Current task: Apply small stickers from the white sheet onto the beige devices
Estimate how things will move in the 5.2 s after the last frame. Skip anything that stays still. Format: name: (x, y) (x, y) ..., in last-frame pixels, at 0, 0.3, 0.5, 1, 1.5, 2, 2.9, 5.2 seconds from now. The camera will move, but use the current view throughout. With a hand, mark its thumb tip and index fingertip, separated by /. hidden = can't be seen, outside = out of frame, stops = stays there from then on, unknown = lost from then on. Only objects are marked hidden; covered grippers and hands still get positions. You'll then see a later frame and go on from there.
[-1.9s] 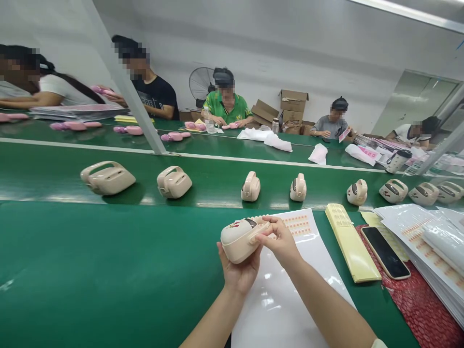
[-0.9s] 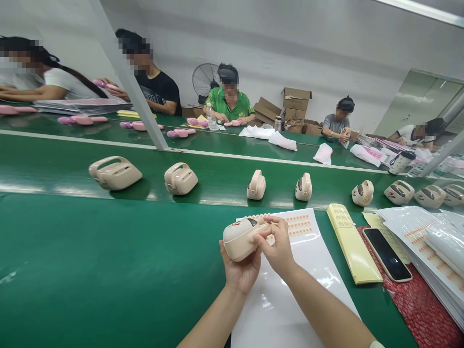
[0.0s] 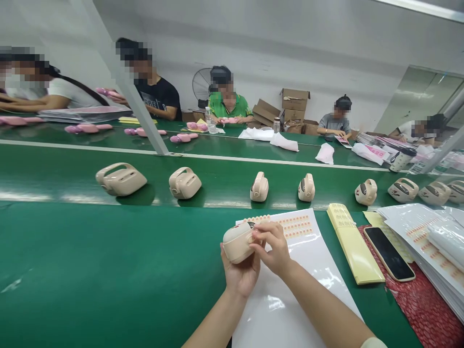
beige toy speaker with handle: (241, 242) (240, 240) (240, 236) (262, 250) (269, 255) (271, 256) (272, 256) (349, 188)
beige toy speaker with handle: (306, 189) (306, 189) (306, 189) (306, 189) (306, 189) (306, 189) (306, 189) (276, 245)
left hand: (227, 244)/(246, 228) (222, 244)/(242, 229) (218, 243)/(231, 223) (267, 274)/(259, 228) (271, 277)/(268, 232) (272, 278)/(271, 236) (271, 278)/(271, 237) (251, 262)/(264, 244)
right hand: (248, 245)/(249, 239) (274, 216)/(269, 213) (268, 216)/(269, 212) (261, 232)/(268, 234) (268, 242)/(275, 246) (274, 245)/(280, 250) (275, 255)/(269, 242) (293, 243)/(291, 247)

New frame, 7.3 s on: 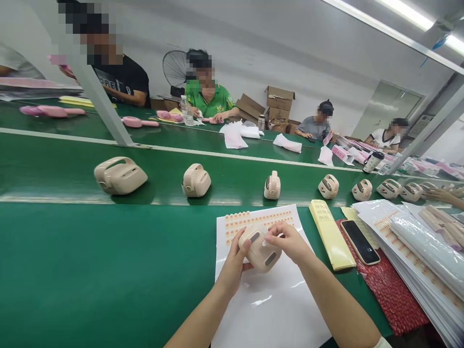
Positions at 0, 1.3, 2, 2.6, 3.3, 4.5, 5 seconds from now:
beige toy speaker with handle: (260, 247) (245, 244) (206, 233) (215, 233) (220, 235) (229, 227) (250, 240)
left hand: (249, 235)/(248, 226) (227, 231)/(237, 223) (178, 233)/(202, 219) (188, 236)/(207, 217) (199, 237)/(217, 219) (237, 241)/(216, 217) (255, 259)/(245, 228)
right hand: (264, 238)/(268, 241) (330, 206)/(329, 211) (249, 218)/(245, 210) (228, 225)/(233, 228) (235, 228)/(236, 233) (253, 203)/(253, 206) (248, 231)/(252, 233)

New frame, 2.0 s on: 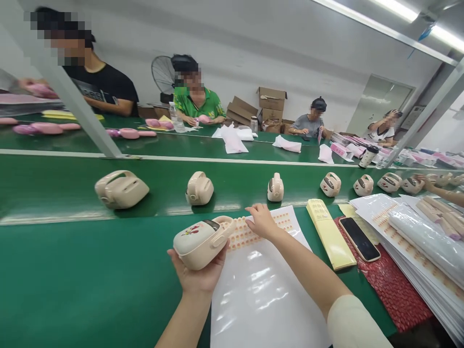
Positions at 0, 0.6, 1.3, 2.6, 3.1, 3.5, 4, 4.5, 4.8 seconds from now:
beige toy speaker with handle: (202, 242) (204, 242) (211, 243) (218, 236) (243, 248) (245, 249) (245, 250) (252, 255) (255, 260)
left hand: (171, 244)/(196, 228) (182, 246)/(202, 224) (194, 247)/(213, 226) (234, 247)/(212, 224) (254, 263)/(241, 233) (253, 266)/(241, 235) (256, 263)/(244, 234) (258, 264)/(252, 235) (255, 275)/(247, 233)
right hand: (246, 222)/(242, 214) (223, 232)/(229, 234) (231, 234)/(233, 239) (249, 207)/(249, 210) (245, 236)/(249, 238) (246, 238)/(249, 241) (258, 244)/(243, 241) (248, 241)/(248, 219) (260, 234)/(263, 239)

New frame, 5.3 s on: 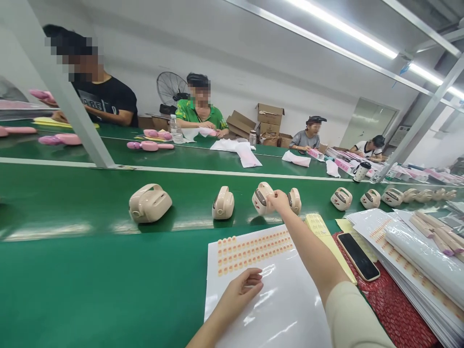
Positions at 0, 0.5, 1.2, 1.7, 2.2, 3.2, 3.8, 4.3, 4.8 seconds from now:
beige toy speaker with handle: (263, 198) (293, 201) stops
beige toy speaker with handle: (294, 201) (296, 202) (249, 275) (244, 268) (253, 272) (255, 266) (256, 268) (240, 268) (229, 268)
left hand: (262, 283)/(262, 274) (261, 284)/(262, 276) (238, 293)/(253, 262) (223, 272)/(233, 251) (242, 277)/(245, 252) (246, 267)/(242, 248) (247, 271)/(237, 248) (221, 265)/(229, 251) (203, 272)/(219, 247)
right hand: (269, 198)/(270, 200) (299, 196)/(301, 193) (268, 260)/(261, 274) (326, 232)/(325, 234) (325, 231)/(324, 234) (260, 260)/(265, 262) (263, 260)/(265, 262) (321, 214)/(322, 218) unknown

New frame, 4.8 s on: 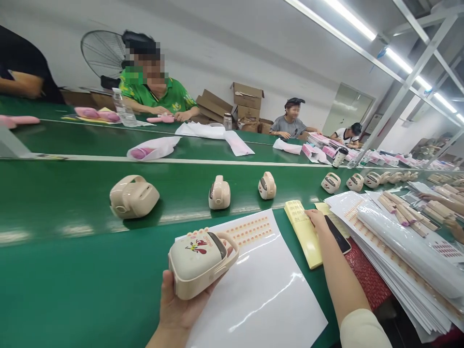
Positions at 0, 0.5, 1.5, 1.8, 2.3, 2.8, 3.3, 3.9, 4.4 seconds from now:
beige toy speaker with handle: (201, 262) (190, 258) (163, 257) (174, 257) (178, 257) (176, 258) stops
left hand: (168, 270)/(189, 240) (157, 269)/(179, 239) (119, 272)/(157, 238) (135, 268)/(167, 238) (146, 269)/(173, 239) (146, 271)/(172, 240) (151, 270)/(172, 246) (149, 272)/(168, 247) (148, 270)/(171, 242)

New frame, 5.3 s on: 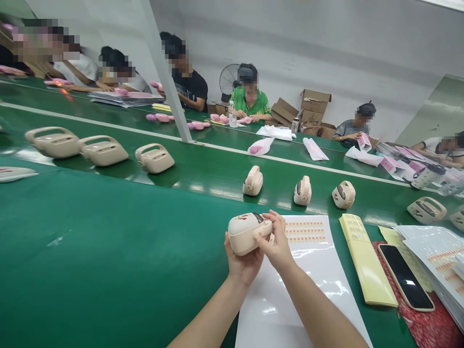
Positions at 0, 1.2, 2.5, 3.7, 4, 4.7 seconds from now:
beige toy speaker with handle: (248, 233) (237, 226) (278, 252) (280, 259) (281, 245) (296, 190)
left hand: (231, 234)/(250, 220) (218, 229)/(237, 214) (278, 270)/(277, 233) (281, 282)/(280, 236) unknown
right hand: (256, 239)/(261, 218) (272, 215)/(270, 207) (281, 243)/(285, 246) (284, 236)/(281, 230) (299, 226)/(304, 230) (302, 185)/(306, 182)

